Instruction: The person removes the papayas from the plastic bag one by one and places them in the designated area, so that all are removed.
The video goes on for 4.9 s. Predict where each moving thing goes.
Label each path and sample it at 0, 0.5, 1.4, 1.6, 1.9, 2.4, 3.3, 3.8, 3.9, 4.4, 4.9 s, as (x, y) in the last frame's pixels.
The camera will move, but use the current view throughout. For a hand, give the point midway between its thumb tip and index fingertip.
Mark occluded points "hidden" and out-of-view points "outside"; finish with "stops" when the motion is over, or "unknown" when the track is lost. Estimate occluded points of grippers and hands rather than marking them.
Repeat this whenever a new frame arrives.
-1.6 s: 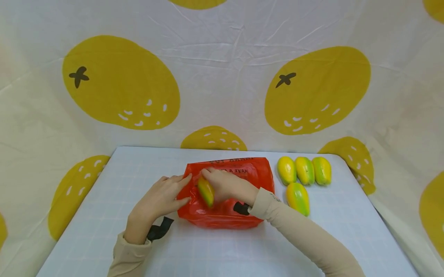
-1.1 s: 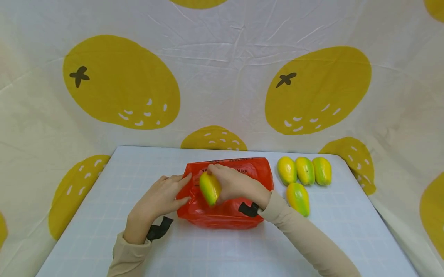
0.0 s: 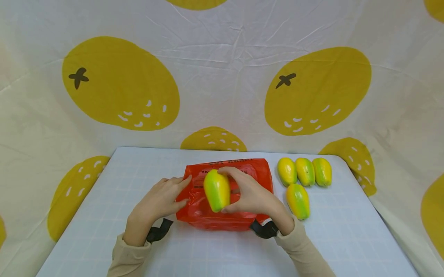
yellow-green papaya: (217, 190) (227, 190) (255, 192) (262, 191) (275, 191) (298, 188) (328, 183) (331, 186) (331, 187) (328, 192) (326, 196)
right hand: (218, 192) (229, 193) (264, 193) (273, 193) (286, 194) (309, 191) (340, 187) (343, 191) (342, 192) (339, 196) (336, 199)

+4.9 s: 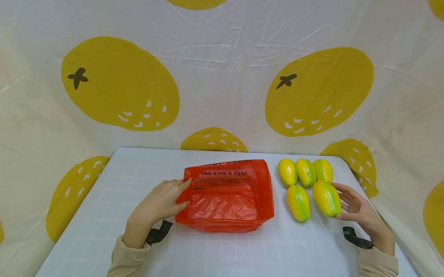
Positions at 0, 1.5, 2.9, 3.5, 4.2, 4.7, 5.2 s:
yellow-green papaya: (327, 199) (320, 202) stops
right hand: (337, 201) (327, 204) (325, 203) (325, 203) (330, 197) (333, 188) (334, 177)

